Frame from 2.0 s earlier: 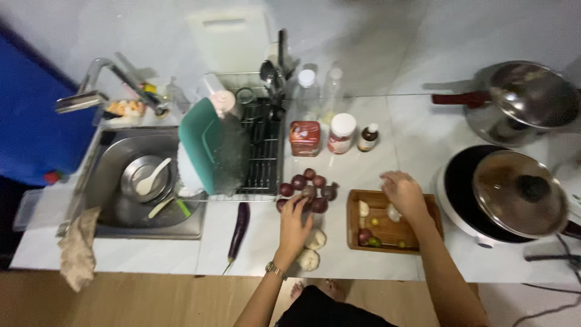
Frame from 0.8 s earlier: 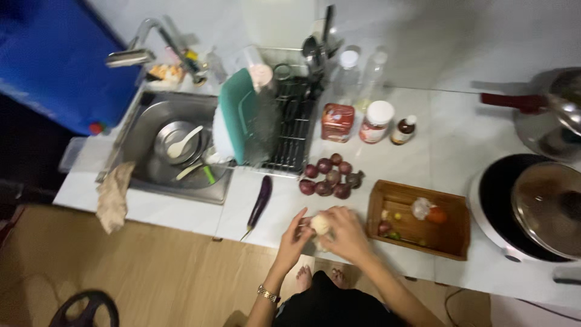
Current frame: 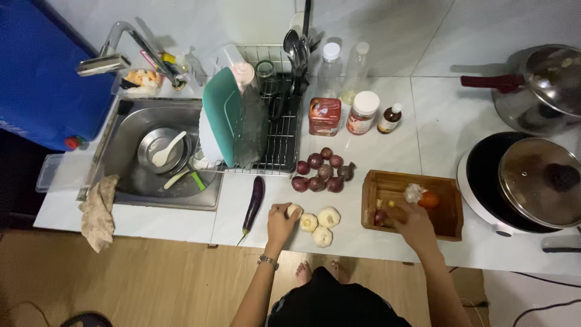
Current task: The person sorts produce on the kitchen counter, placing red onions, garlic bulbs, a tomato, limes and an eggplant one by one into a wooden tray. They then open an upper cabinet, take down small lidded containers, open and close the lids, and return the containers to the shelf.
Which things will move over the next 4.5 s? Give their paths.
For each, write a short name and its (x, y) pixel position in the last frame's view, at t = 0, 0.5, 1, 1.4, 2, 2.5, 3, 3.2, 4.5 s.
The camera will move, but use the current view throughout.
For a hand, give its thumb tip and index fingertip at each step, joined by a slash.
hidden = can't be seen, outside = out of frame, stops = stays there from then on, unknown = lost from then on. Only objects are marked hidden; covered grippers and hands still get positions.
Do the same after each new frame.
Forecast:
small garlic bulb: (294, 212) (294, 214) (294, 214) (294, 214) (294, 214) (294, 214) (288, 213) (285, 213) (267, 209)
small partial garlic bulb: (379, 203) (379, 203) (380, 202) (358, 213) (295, 232) (296, 226) hidden hidden (271, 224)
large garlic bulb: (329, 217) (329, 217) (329, 217) (329, 217) (329, 217) (329, 217) (327, 219) (315, 219) (303, 216)
white garlic bulb: (322, 236) (322, 236) (322, 236) (322, 236) (325, 238) (310, 234) (311, 233) (307, 231) (288, 230)
garlic bulb with yellowish centre: (308, 222) (308, 222) (308, 222) (308, 222) (308, 222) (308, 222) (310, 214) (304, 213) (281, 211)
left hand: (298, 211)/(290, 205) (275, 210)/(272, 206) (277, 216)/(277, 207) (311, 233)/(313, 221) (301, 238)/(292, 225) (295, 232)/(285, 218) (319, 232)/(313, 208) (311, 227)/(302, 205) (362, 220)/(365, 217)
right hand: (392, 220)/(397, 202) (379, 224)/(384, 217) (379, 210)/(383, 205) (354, 228)/(355, 210) (325, 252)/(331, 230) (309, 246)/(317, 230) (325, 226)/(333, 207) (313, 227)/(318, 209) (389, 221)/(382, 202)

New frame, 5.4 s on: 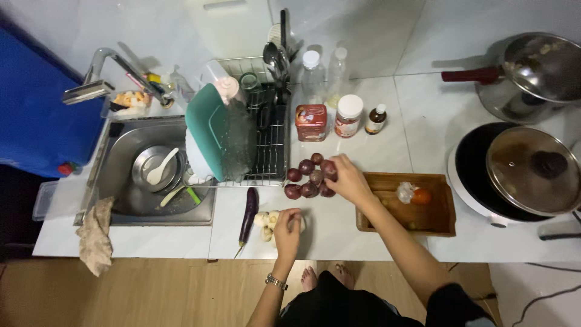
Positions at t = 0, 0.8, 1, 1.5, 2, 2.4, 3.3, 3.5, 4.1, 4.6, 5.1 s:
tomato: (420, 196) (420, 196) (420, 196) (420, 196) (420, 196) (420, 200) (419, 208) (422, 210) (384, 214) (328, 231) (327, 225)
small crumpled plastic bag: (406, 192) (406, 192) (406, 192) (406, 192) (406, 192) (406, 192) (407, 191) (409, 192) (409, 205) stops
red onion: (329, 169) (310, 164) stops
left hand: (297, 216)/(298, 211) (296, 218)/(297, 210) (293, 213)/(293, 206) (338, 216)/(339, 209) (388, 203)/(391, 195) (398, 195)/(398, 189) (331, 219)/(332, 208) (393, 216)/(392, 185) (351, 197)/(354, 188) (325, 239)/(319, 227) (330, 238)/(328, 225)
right hand: (327, 181)/(330, 159) (316, 171)/(318, 159) (358, 165)/(363, 156) (420, 206)/(423, 195) (448, 208)/(444, 193) (423, 202)/(419, 189) (425, 208)/(415, 200) (432, 208)/(415, 204) (396, 216)/(392, 207) (325, 233)/(328, 225) (364, 241)/(359, 233)

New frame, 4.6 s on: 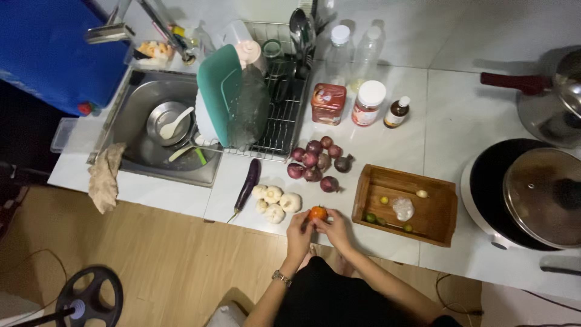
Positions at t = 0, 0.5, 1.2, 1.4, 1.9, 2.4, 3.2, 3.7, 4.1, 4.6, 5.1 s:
small crumpled plastic bag: (403, 209) (403, 209) (403, 209) (403, 209) (403, 209) (403, 209) (404, 205) (383, 237) (352, 231) (338, 222) (353, 232)
garlic clove: (422, 193) (422, 193) (370, 200) (354, 202) (314, 207) hidden hidden hidden hidden hidden hidden
left hand: (311, 222)/(308, 210) (314, 223)/(315, 211) (346, 187)/(350, 182) (321, 197)/(325, 188) (317, 211)/(321, 207) (268, 209)/(261, 203) (312, 199)/(311, 192) (387, 245)/(392, 221) (349, 227)/(351, 220) (333, 222)/(335, 213) (347, 231)/(351, 221)
right hand: (314, 216)/(318, 209) (349, 232)/(346, 223) (414, 193)/(417, 197) (415, 192)/(417, 195) (316, 221)/(313, 201) (341, 223)/(340, 209) (408, 206)/(412, 199) (388, 239)/(392, 233) (417, 220)/(421, 213) (404, 224)/(410, 219) (377, 221)/(368, 209)

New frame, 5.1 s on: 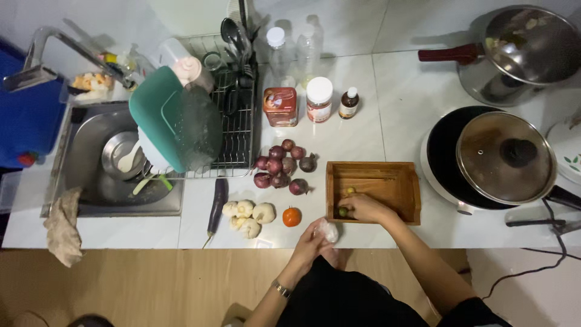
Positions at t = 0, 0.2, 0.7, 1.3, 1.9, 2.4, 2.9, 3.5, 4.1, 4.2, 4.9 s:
wooden tray: (373, 193) (373, 193) (373, 193) (373, 187) (382, 176) stops
small crumpled plastic bag: (328, 232) (330, 231) (330, 231) (330, 219) (316, 197) (297, 230) (302, 231) (316, 233) (321, 229) stops
small yellow lime: (350, 191) (350, 191) (350, 191) (350, 191) (350, 191) (350, 191) (350, 191) (350, 191) (350, 191) (362, 170) (331, 209)
dark green lime: (342, 213) (342, 213) (336, 206) hidden hidden hidden (321, 208) stops
yellow-green lime: hidden hidden hidden (345, 195) (350, 194) (331, 196) (314, 199) stops
left hand: (322, 232)/(325, 221) (325, 234)/(325, 215) (325, 233)/(324, 213) (326, 223)/(323, 205) (314, 202)/(311, 186) (294, 234)/(292, 218) (299, 236)/(297, 219) (313, 237)/(314, 222) stops
right hand: (349, 215)/(339, 205) (340, 215)/(339, 206) (337, 214)/(340, 206) (346, 195)/(345, 193) (354, 194)/(349, 190) (324, 213)/(318, 204) (325, 216)/(324, 192) (353, 221)/(353, 207) (370, 175)/(359, 162) (365, 174)/(357, 163) (328, 215)/(334, 206)

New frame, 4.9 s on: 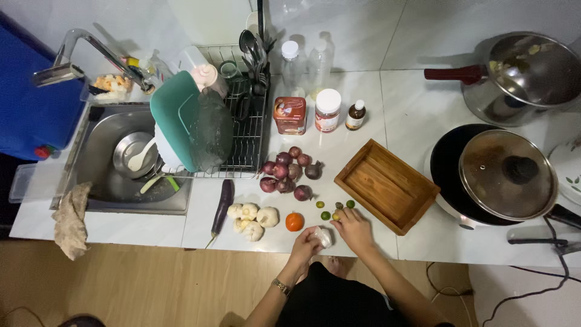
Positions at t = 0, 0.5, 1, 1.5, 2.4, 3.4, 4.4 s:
small crumpled plastic bag: (323, 237) (322, 234) (325, 235) (248, 243) (127, 246) (242, 222) (308, 217)
small brown shrivelled lime: (339, 205) (340, 204) (336, 205) (253, 205) hidden hidden hidden
left hand: (318, 240)/(320, 230) (318, 238)/(319, 227) (321, 238)/(320, 227) (245, 247)/(241, 234) (120, 230)/(118, 225) (238, 226)/(237, 217) (303, 220)/(303, 211)
right hand: (332, 221)/(339, 214) (339, 210)/(344, 204) (334, 210)/(337, 201) (258, 212)/(255, 198) (95, 97)/(109, 93) (244, 229)/(247, 221) (365, 207)/(361, 196)

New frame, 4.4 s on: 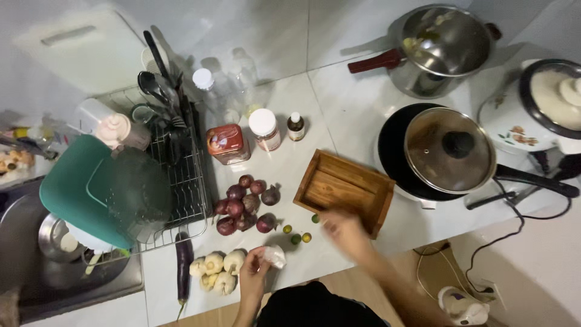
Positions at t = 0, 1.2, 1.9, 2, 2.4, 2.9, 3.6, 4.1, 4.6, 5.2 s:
wooden tray: (344, 192) (344, 192) (344, 192) (344, 192) (346, 196) (335, 196) (328, 195) stops
small crumpled plastic bag: (274, 257) (264, 279) (255, 286) (257, 288) (260, 280) (267, 275) (295, 263) (231, 263) (172, 263) (282, 216)
dark green lime: (296, 239) hidden hidden (287, 251) stops
yellow-green lime: (287, 229) (282, 229) (283, 240) stops
small green lime: (315, 219) (289, 225) (295, 232) (296, 232) stops
left hand: (268, 263)/(267, 252) (260, 283)/(257, 272) (252, 292)/(249, 282) (251, 292)/(248, 281) (255, 282)/(252, 270) (262, 278)/(260, 266) (283, 264)/(287, 253) (222, 265)/(219, 255) (165, 273)/(162, 266) (268, 216)/(267, 208)
right hand: (327, 232)/(320, 220) (277, 244)/(278, 224) (270, 258)/(270, 244) (278, 259)/(278, 243) (342, 230)/(344, 228) (345, 228)/(346, 227) (330, 261)/(325, 248) (277, 257)/(273, 253) (273, 245)/(269, 243) (320, 247)/(317, 243)

